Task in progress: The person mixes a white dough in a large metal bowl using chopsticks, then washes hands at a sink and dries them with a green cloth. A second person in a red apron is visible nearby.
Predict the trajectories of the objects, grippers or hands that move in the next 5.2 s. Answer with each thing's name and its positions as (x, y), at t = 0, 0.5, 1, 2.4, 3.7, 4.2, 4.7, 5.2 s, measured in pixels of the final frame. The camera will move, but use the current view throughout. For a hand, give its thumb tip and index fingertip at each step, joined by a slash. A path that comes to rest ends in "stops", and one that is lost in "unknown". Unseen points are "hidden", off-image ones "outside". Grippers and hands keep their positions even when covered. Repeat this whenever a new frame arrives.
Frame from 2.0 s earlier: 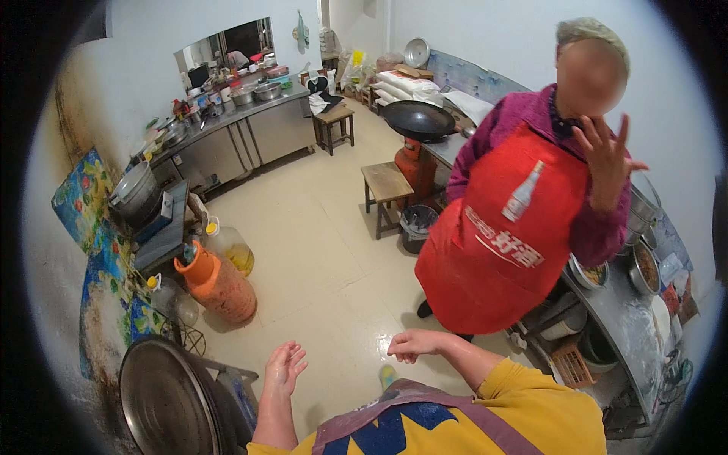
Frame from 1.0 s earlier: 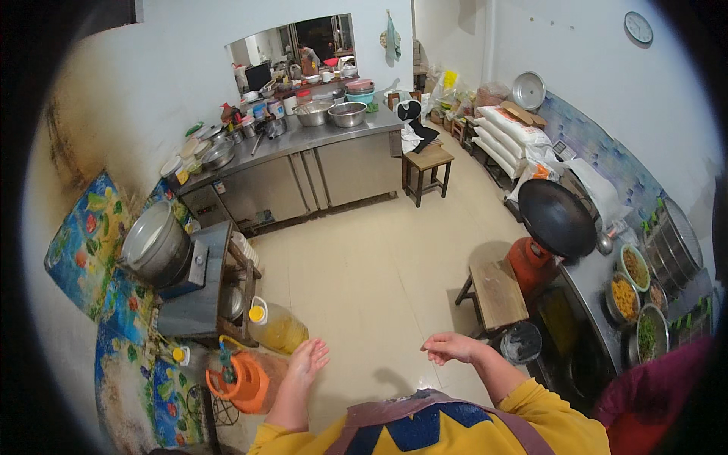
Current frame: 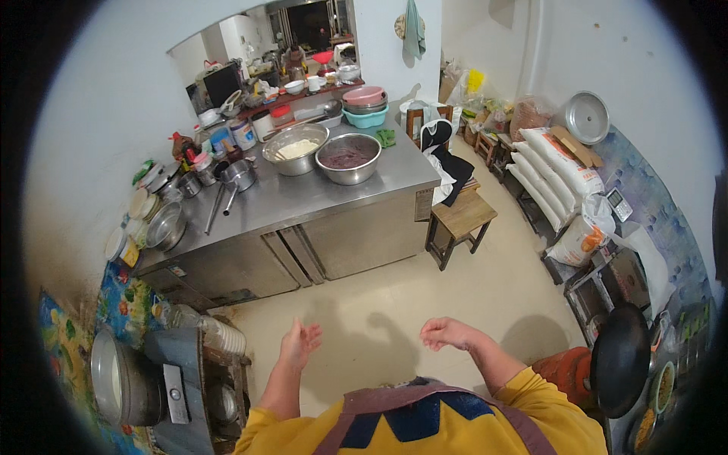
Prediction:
metal bowl of red bean paste: (348, 158) (348, 158) (349, 158) (368, 134) (374, 130) stops
green cloth: (386, 138) (386, 138) (386, 138) (399, 178) (323, 184) (321, 184) (350, 181) (350, 180)
left hand: (295, 319)/(308, 329) (325, 224)/(331, 228) (319, 186)/(326, 190) (345, 159)/(353, 162) (307, 186)/(308, 182) (303, 187)/(308, 186) (345, 168)/(348, 170) (358, 156)/(358, 164)
right hand: (423, 336)/(422, 338) (425, 221)/(423, 225) (410, 184)/(409, 189) (400, 177)/(403, 178) (345, 176)/(344, 181) (322, 179)/(320, 179) (345, 210)/(339, 214) (341, 207)/(337, 212)

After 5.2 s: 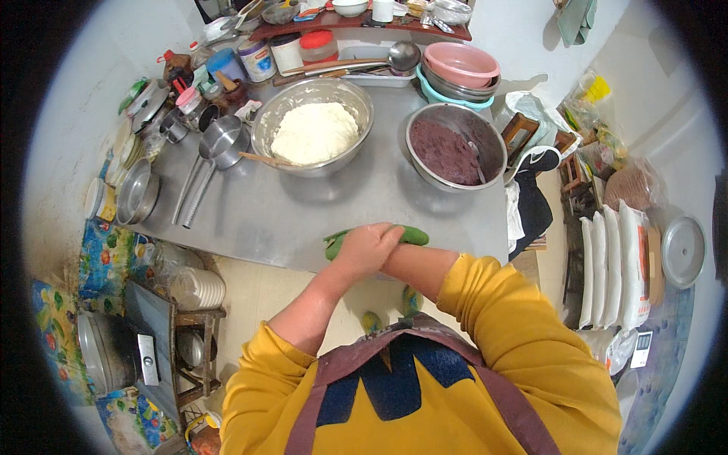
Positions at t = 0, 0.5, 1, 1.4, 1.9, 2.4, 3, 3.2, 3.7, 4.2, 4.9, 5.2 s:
green cloth: (375, 237) (377, 227) (361, 198) (291, 243) (335, 211) (324, 249) (378, 202) stops
left hand: (398, 232)/(396, 233) (375, 254)/(383, 230) (353, 245)/(358, 228) (348, 246)/(351, 233) (320, 211)/(346, 206) (305, 233)/(328, 229) (306, 297)/(305, 289) (294, 316)/(283, 300) (298, 321)/(285, 305) (328, 307)/(316, 289) (467, 328)/(466, 307) (505, 309)/(505, 291)
right hand: (347, 275)/(340, 271) (353, 218)/(332, 222) (355, 192)/(351, 192) (299, 253)/(310, 246) (338, 219)/(333, 202) (353, 278)/(334, 255) (410, 257)/(408, 241) (431, 271)/(431, 259) (428, 283)/(427, 274) (479, 314)/(480, 302) (555, 377)/(558, 369) (567, 372)/(570, 367)

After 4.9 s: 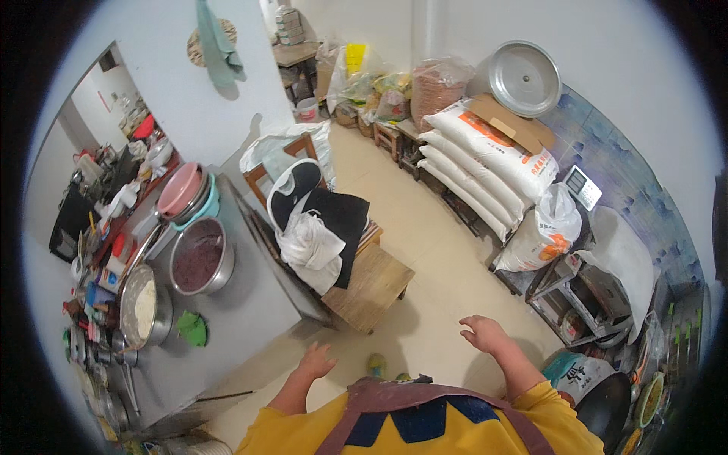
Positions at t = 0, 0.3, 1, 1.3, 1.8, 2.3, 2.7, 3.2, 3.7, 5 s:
left hand: (336, 362)/(327, 346) (355, 322)/(349, 307) (388, 305)/(378, 307) (382, 310)/(369, 316) (379, 257)/(369, 265) (384, 194)/(375, 201) (352, 152)/(350, 159) (318, 100)/(322, 108) (285, 108)/(286, 113) (172, 115)/(173, 119)
right hand: (463, 334)/(463, 324) (479, 316)/(481, 307) (513, 246)/(511, 241) (489, 221)/(484, 215) (478, 191)/(475, 188) (439, 136)/(434, 135) (392, 111)/(389, 111) (363, 84)/(361, 86) (324, 84)/(324, 86) (237, 109)/(240, 108)

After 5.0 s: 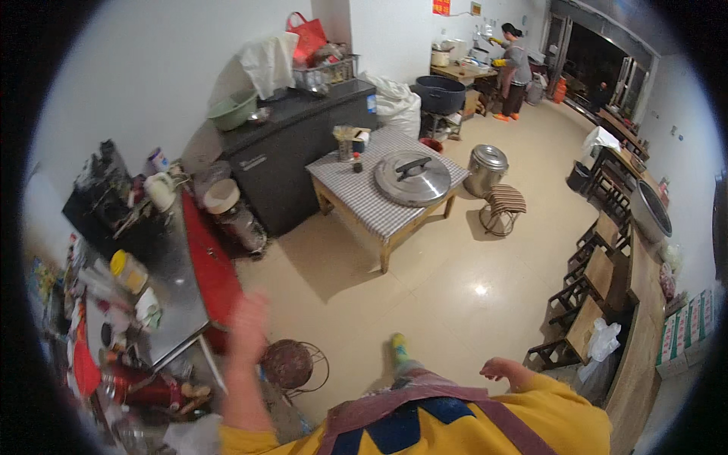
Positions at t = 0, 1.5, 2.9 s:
pair of wooden chopsticks: hidden (345, 144) (254, 225)
left hand: (265, 311)/(272, 310) (197, 139)/(193, 146) (278, 241)/(278, 250)
right hand: (477, 373)/(483, 377) (342, 151)/(345, 150) (237, 204)/(239, 210)

